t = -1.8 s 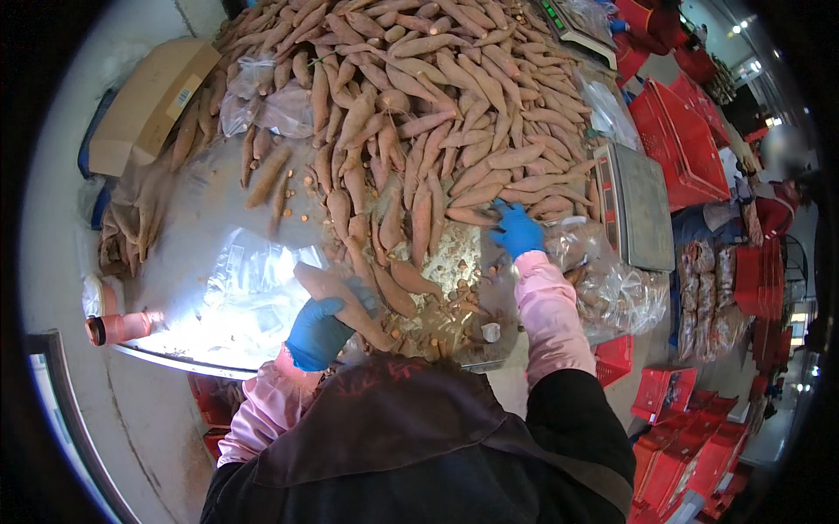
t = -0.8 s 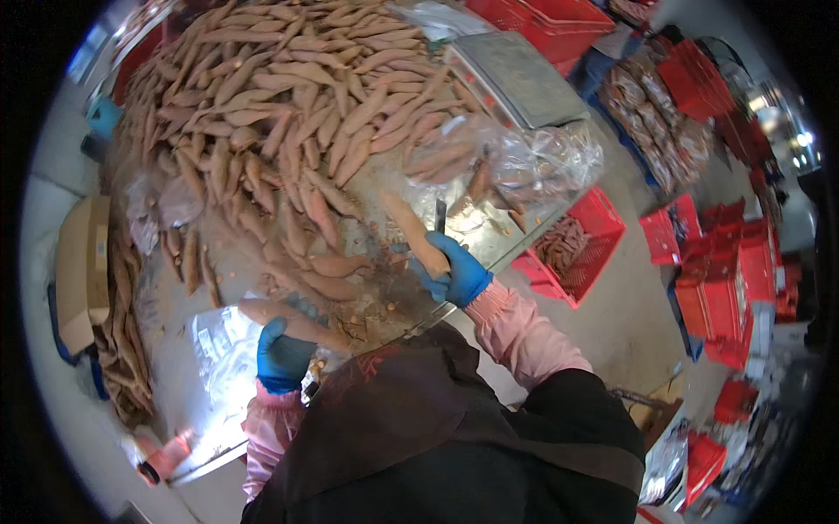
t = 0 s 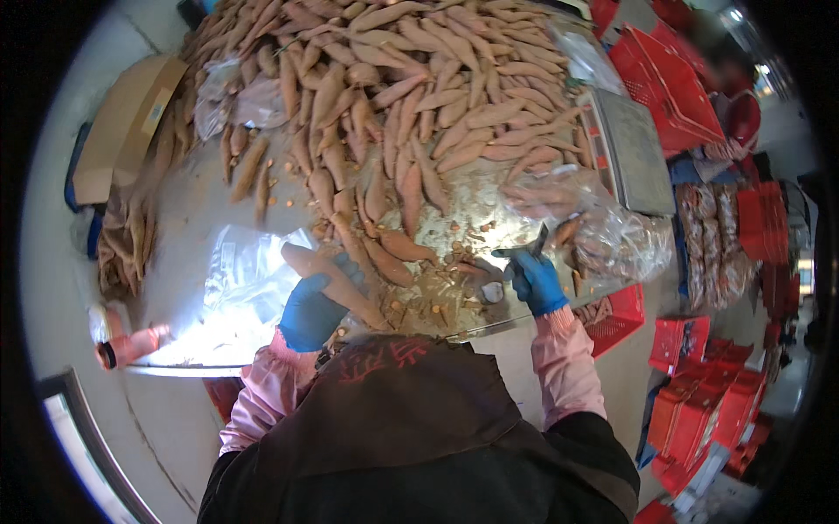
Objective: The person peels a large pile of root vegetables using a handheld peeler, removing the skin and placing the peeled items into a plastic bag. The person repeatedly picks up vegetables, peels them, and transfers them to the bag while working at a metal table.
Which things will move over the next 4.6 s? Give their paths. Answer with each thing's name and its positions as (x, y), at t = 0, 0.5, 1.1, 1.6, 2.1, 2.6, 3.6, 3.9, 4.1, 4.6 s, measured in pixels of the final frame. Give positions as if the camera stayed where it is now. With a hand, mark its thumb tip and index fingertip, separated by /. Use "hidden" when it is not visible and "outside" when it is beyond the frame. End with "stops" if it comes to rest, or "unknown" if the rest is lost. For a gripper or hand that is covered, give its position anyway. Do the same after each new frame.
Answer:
long tan sweet potato: (334, 283) (313, 252) (360, 269) (369, 331) (350, 307) (347, 332) (257, 336) (252, 349) (268, 338) (216, 357)
slender reddish sweet potato: (412, 199) (415, 197) (391, 228) (407, 288) (375, 252) (383, 284) (321, 282) (301, 295) (303, 292) (252, 310)
small peeling knife: (540, 241) (498, 232) (431, 220) (418, 226) (416, 220) (409, 230) (394, 249) (375, 262) (362, 279) (378, 248)
left hand: (320, 277)/(343, 256) (319, 271)/(346, 255) (395, 299)/(388, 243) (394, 341)/(398, 314) (388, 328)/(388, 286) (378, 346)/(386, 303) (267, 307)/(296, 233) (263, 336)/(281, 255) (275, 322)/(301, 262) (224, 324)/(250, 281)
right hand: (520, 250)/(501, 254) (414, 203)/(426, 185) (426, 236)/(420, 212) (422, 242)/(399, 254) (389, 262)/(379, 239) (426, 234)/(422, 229) (370, 277)/(371, 282) (360, 296)/(364, 307) (357, 300)/(358, 324) (368, 270)/(359, 263)

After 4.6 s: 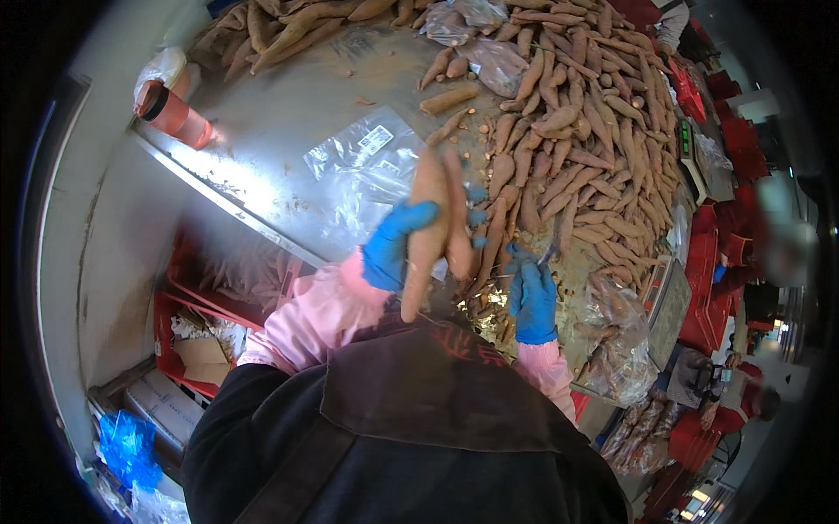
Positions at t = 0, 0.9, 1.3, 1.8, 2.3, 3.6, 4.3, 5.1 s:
long tan sweet potato: (425, 229) (394, 255) (415, 215) (454, 225) stops
slender reddish sweet potato: (456, 216) (414, 255) hidden hidden hidden (429, 215) stops
small peeling knife: (547, 254) (479, 215) hidden hidden hidden (594, 253) (567, 268) hidden
clear plastic bag: (367, 177) (385, 184) (403, 218) (416, 209) (417, 234) (424, 223) stops
small brown sweet potato: hidden hidden hidden hidden hidden (550, 255) (553, 299) (516, 287)
left hand: (422, 202)/(452, 189) (407, 232)/(429, 230) (373, 178)/(395, 179) (365, 187)/(364, 160) (361, 222)/(371, 217) (539, 284)/(549, 231) (538, 313)/(579, 289) (523, 315)/(529, 288)
right hand: (528, 262)/(517, 251) (459, 233)/(459, 207) (459, 253)/(456, 239) (502, 232)/(503, 221) (488, 266)/(481, 254) (577, 246)/(566, 232) (548, 272)/(539, 272) (525, 283)/(527, 266)

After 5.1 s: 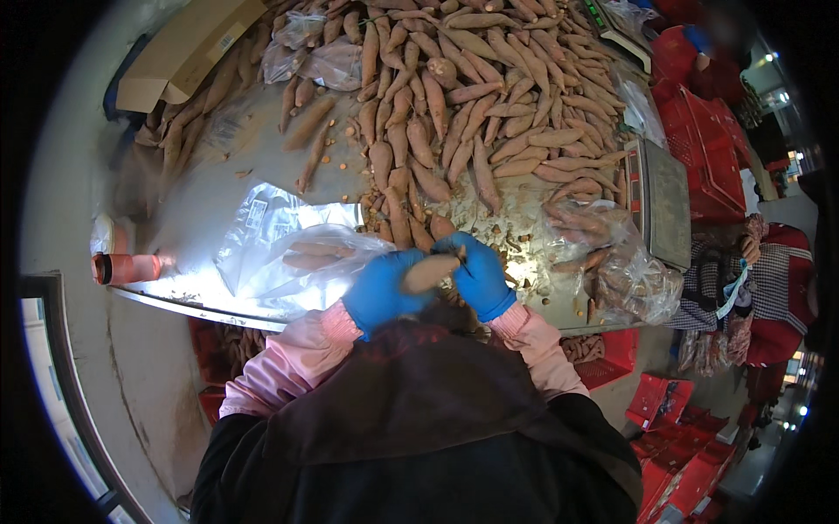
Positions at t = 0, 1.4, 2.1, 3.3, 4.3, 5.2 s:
clear plastic bag: (312, 262) (312, 262) (312, 262) (322, 270) (291, 269) (291, 269)
small brown sweet potato: (430, 272) (415, 259) (410, 259) hidden hidden hidden
pointed brown sweet potato: (484, 176) (452, 259) (446, 244) hidden hidden hidden
plump sweet potato: (443, 227) (443, 227) hidden (445, 234) (392, 292) (368, 255)
left hand: (436, 303)/(437, 269) (449, 274)/(462, 232) (433, 288)/(434, 240) (304, 274)/(303, 222) (401, 307)/(410, 251) (346, 258)/(376, 220)
right hand: (450, 260)/(442, 243) (462, 229)/(455, 241) (465, 247)/(458, 226) (448, 243)/(459, 221) (432, 250)/(430, 237) (424, 229)/(414, 228)

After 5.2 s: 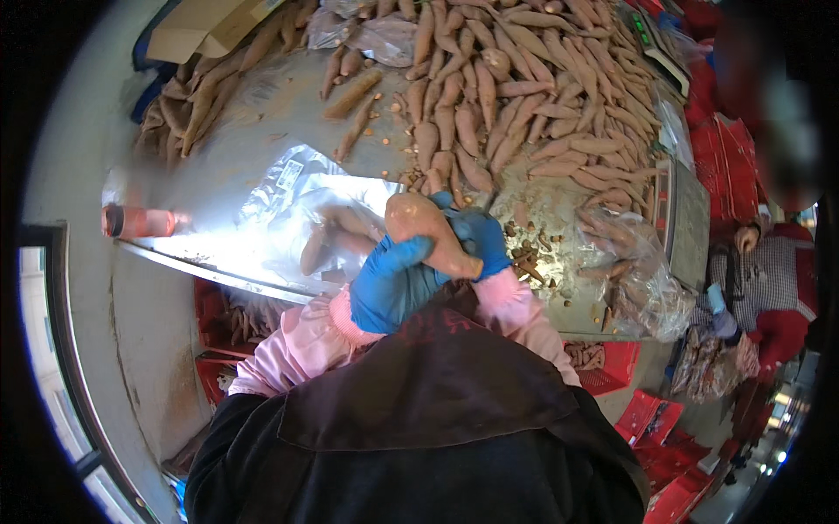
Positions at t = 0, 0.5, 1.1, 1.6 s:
small peeling knife: hidden (416, 271) (440, 239) hidden
plump sweet potato: (427, 234) (293, 259) (351, 227) hidden
left hand: (402, 235)/(431, 199) (302, 279)/(302, 231) (334, 234)/(335, 192) (281, 241)/(276, 238)
right hand: (463, 216)/(452, 214) (398, 278)/(387, 262) (423, 248)/(422, 240) (397, 260)/(393, 250)

